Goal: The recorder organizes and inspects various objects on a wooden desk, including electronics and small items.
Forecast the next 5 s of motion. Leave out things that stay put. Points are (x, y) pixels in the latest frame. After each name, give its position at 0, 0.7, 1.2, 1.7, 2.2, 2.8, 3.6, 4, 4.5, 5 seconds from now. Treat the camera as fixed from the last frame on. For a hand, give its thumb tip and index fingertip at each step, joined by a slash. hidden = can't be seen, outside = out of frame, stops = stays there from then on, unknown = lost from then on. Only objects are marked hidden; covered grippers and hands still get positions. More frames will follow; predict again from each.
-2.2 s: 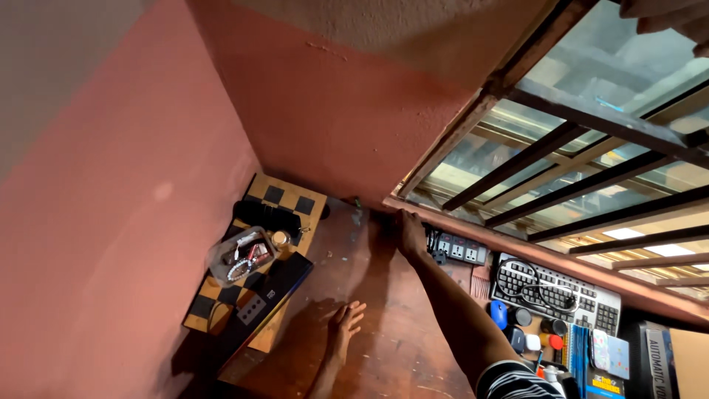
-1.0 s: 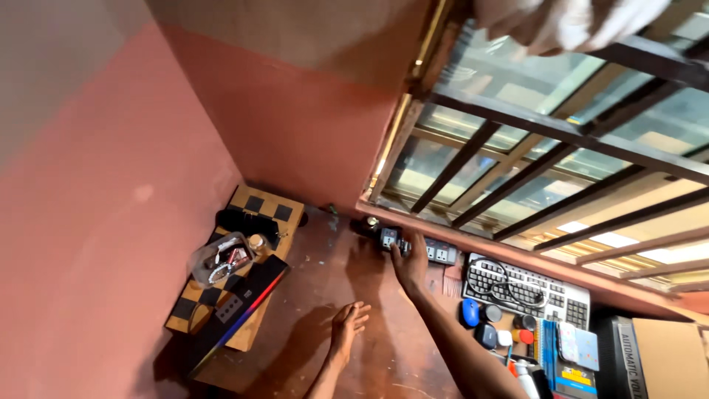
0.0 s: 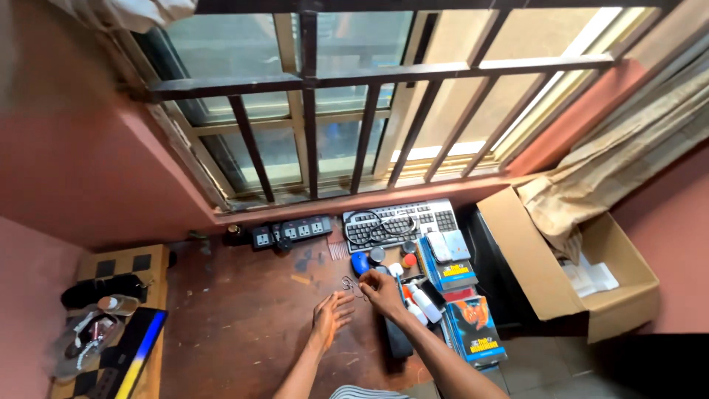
dark jar with grey lid: (377, 255) (377, 255) (375, 252) (375, 252) (380, 238) (276, 257) (216, 252) (225, 254) (216, 251) (217, 251)
left hand: (334, 293)/(345, 292) (337, 295)/(346, 294) (330, 292)/(339, 291) (318, 297)/(327, 296) (313, 293)/(322, 290) (263, 302)/(276, 296) (220, 269)/(222, 265) (225, 261)/(224, 261) (222, 250)/(206, 247) (225, 250)/(203, 242)
right hand: (360, 285)/(361, 283) (402, 254)/(404, 250) (377, 258)/(374, 238) (376, 256)/(374, 239) (375, 243)/(379, 224) (270, 267)/(274, 244) (204, 263)/(207, 241) (204, 258)/(205, 239) (215, 254)/(213, 223) (224, 257)/(229, 226)

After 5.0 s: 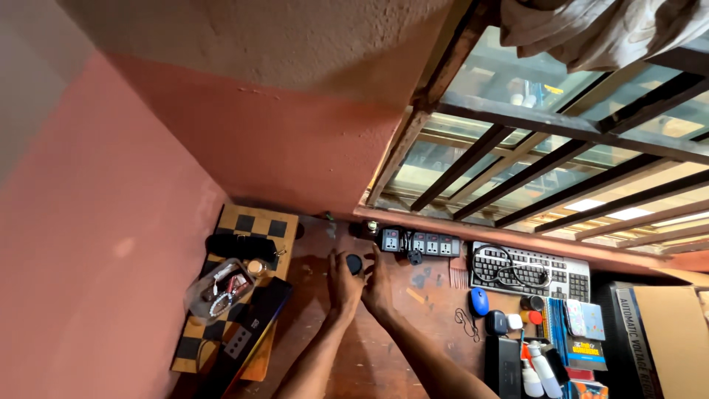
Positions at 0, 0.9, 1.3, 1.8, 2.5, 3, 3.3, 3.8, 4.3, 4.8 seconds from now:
dark jar with grey lid: (352, 264) (351, 229) (350, 230) (351, 230) (350, 237) stops
left hand: (363, 268)/(346, 251) (354, 239)/(345, 217) (354, 240)/(347, 219) (350, 239)/(347, 223) (377, 303)/(366, 286) (428, 357)/(419, 337) (465, 372)/(464, 371) (485, 380)/(483, 384) (487, 377)/(484, 375) (487, 368)/(486, 368)
right hand: (360, 273)/(375, 244) (393, 288)/(413, 260) (398, 288)/(417, 261) (400, 289)/(417, 264) (413, 308)/(428, 281) (480, 365)/(494, 340) (513, 388)/(518, 379) (565, 393)/(567, 387) (578, 361)/(581, 356) (555, 333)/(564, 321)

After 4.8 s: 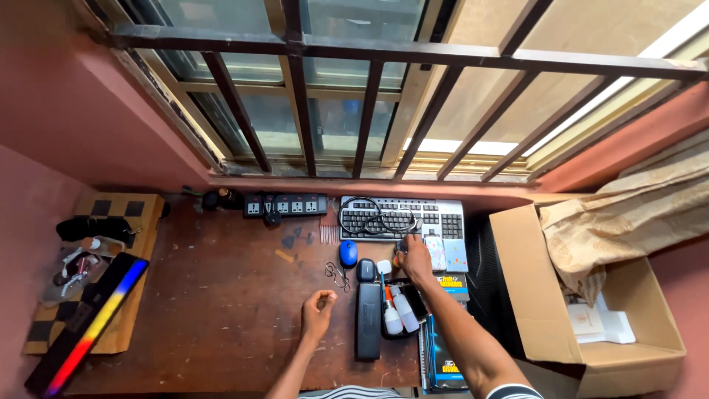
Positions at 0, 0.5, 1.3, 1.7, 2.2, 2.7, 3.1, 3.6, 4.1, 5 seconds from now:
dark jar with glossy black lid: (403, 245) (397, 250) (371, 252) (318, 263) (276, 267) (259, 266) (222, 258) (187, 235) (200, 208) (211, 200)
left hand: (333, 294)/(335, 295) (330, 297)/(332, 297) (330, 294)/(325, 282) (303, 291)/(289, 264) (259, 286)/(252, 262) (244, 280)/(238, 260) (217, 265)/(199, 251) (184, 240)/(166, 225) (199, 212)/(187, 197) (213, 206)/(203, 187)
right hand: (398, 253)/(405, 240) (395, 246)/(403, 237) (361, 256)/(377, 233) (297, 275)/(315, 239) (257, 280)/(274, 236) (242, 276)/(256, 237) (233, 259)/(247, 236) (232, 268)/(239, 248) (246, 272)/(254, 255) (249, 277)/(258, 260)

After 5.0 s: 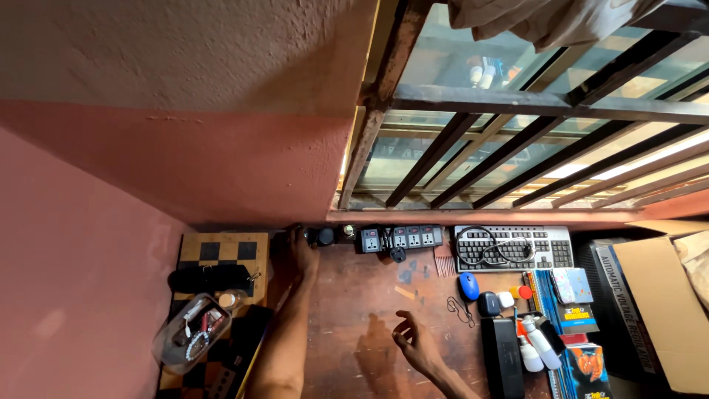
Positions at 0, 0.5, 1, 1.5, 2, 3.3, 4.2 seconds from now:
small jar with red lid: (524, 293) (524, 293) (524, 293) (524, 293) (524, 293) (528, 305) (529, 313)
left hand: (314, 244)/(304, 224) (311, 245)/(303, 225) (331, 271)/(320, 257) (401, 334)/(396, 341) (490, 365)/(480, 367) (486, 371)/(481, 368) (501, 362)/(496, 347)
right hand: (395, 334)/(397, 313) (398, 336)/(399, 315) (397, 339)/(397, 316) (424, 348)/(423, 335) (504, 358)/(501, 347) (540, 312)/(545, 302) (546, 331)/(552, 315)

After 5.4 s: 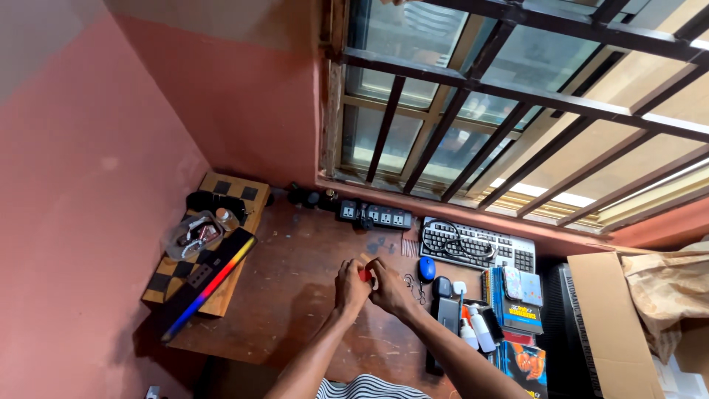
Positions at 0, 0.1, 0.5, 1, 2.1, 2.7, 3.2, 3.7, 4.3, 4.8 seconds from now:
small jar with red lid: (364, 275) (363, 273) (342, 262) (299, 235) (289, 197) (286, 192) (286, 197) stops
left hand: (369, 276)/(360, 268) (366, 276)/(359, 268) (347, 261)/(340, 255) (298, 233)/(290, 218) (288, 195)/(286, 177) (286, 199)/(279, 183) (300, 258)/(291, 242) (366, 293)/(360, 278) (398, 310)/(386, 285) (389, 306)/(375, 284)
right hand: (371, 282)/(368, 270) (368, 282)/(365, 268) (351, 280)/(360, 250) (348, 279)/(361, 262) (348, 281)/(359, 270) (345, 280)/(354, 270) (349, 291)/(355, 279) (410, 321)/(417, 309) (442, 317)/(445, 309) (447, 289)/(452, 284)

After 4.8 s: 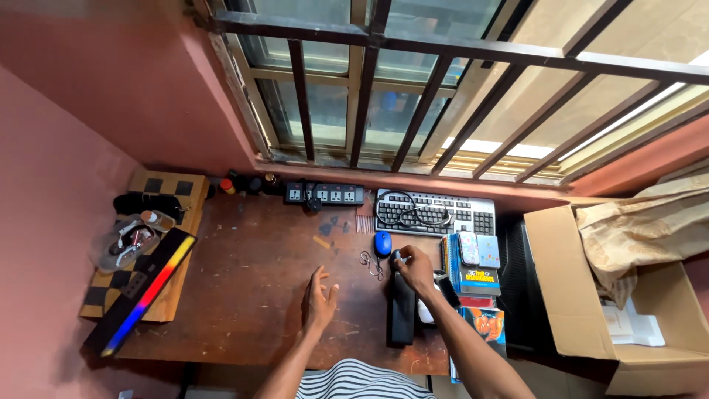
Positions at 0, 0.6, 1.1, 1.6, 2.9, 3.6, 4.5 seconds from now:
white earbud case: hidden hidden (415, 262) (413, 263) (414, 246) (353, 247) (299, 252)
left hand: (336, 286)/(320, 265) (326, 283)/(312, 265) (332, 281)/(320, 263) (336, 280)/(326, 262) (351, 283)/(343, 264) (335, 268)/(324, 248) (294, 263)/(289, 247)
right hand: (396, 260)/(402, 254) (387, 247)/(395, 237) (420, 255)/(426, 250) (415, 257)/(425, 253) (415, 250)/(416, 239) (365, 246)/(349, 242) (306, 248)/(294, 255)

